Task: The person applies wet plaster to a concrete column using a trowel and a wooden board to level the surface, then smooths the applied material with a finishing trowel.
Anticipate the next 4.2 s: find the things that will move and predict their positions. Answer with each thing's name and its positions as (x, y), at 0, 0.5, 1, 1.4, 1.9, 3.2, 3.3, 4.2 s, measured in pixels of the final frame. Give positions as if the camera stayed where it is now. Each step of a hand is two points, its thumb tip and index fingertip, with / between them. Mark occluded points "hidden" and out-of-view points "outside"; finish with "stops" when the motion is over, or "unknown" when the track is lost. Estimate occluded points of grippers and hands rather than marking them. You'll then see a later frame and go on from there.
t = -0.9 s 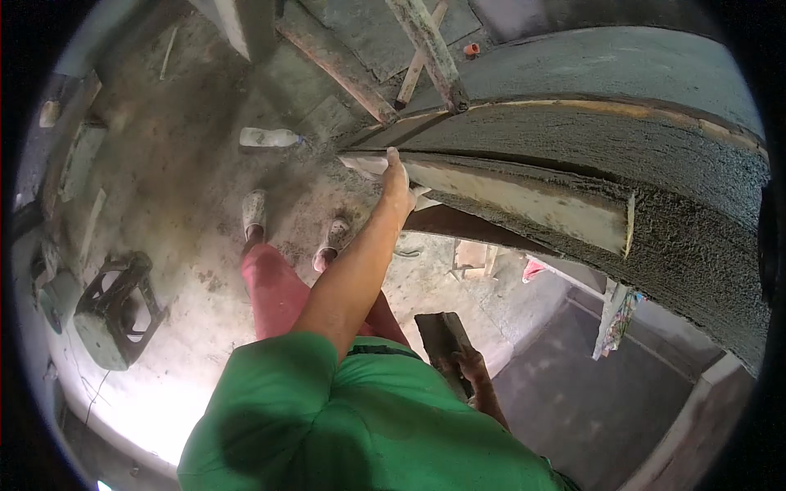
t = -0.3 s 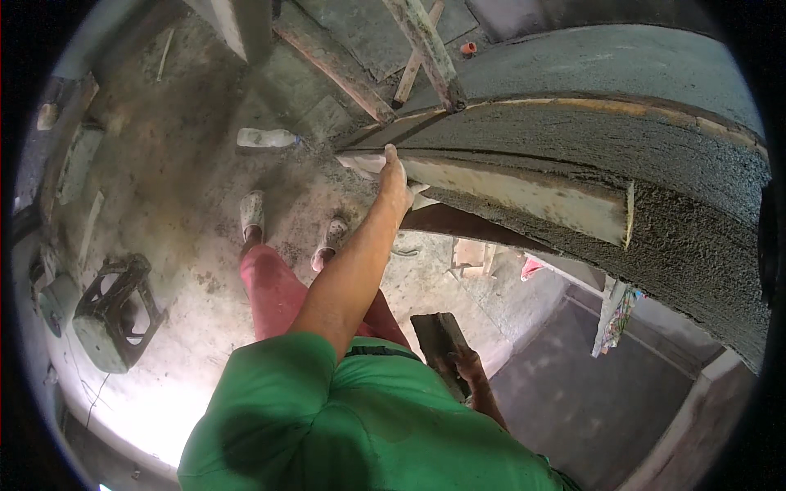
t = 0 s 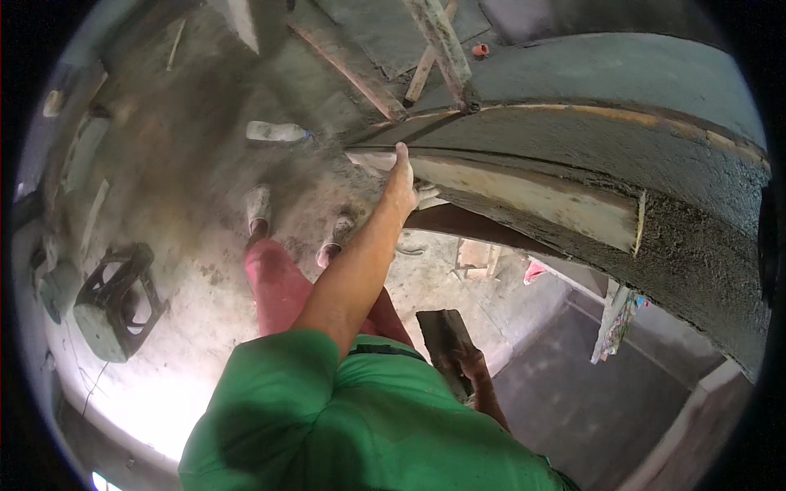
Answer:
long wooden leveling board: (511, 190) (505, 185) (507, 188) (505, 187) (510, 191) (509, 195) (500, 191) (498, 180)
left hand: (399, 143)/(417, 153) (406, 148)/(417, 157) (411, 148)/(413, 153) (412, 152)/(415, 158) (415, 156)/(422, 161) (415, 152)/(418, 156) (405, 154)/(408, 155) (413, 147)/(410, 157)
right hand: (455, 353)/(457, 348) (451, 347)/(454, 340) (455, 346)/(458, 335) (456, 344)/(461, 332) (465, 342)/(467, 328) (463, 346)/(462, 335) stops

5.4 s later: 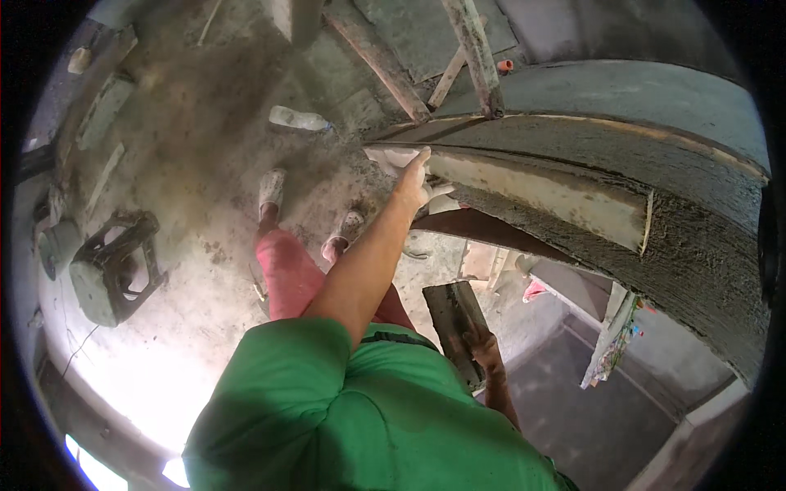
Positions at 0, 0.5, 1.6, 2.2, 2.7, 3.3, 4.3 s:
rectangular plastering trowel: (459, 331) (462, 331) (467, 325) (465, 328) (460, 326) (461, 331) (468, 315)
right hand: (467, 334)/(469, 320) (469, 332)/(472, 319) (474, 326)/(478, 313) (473, 327)/(478, 315) (469, 328)/(468, 310) (469, 330)/(471, 318) (472, 331)/(480, 302)

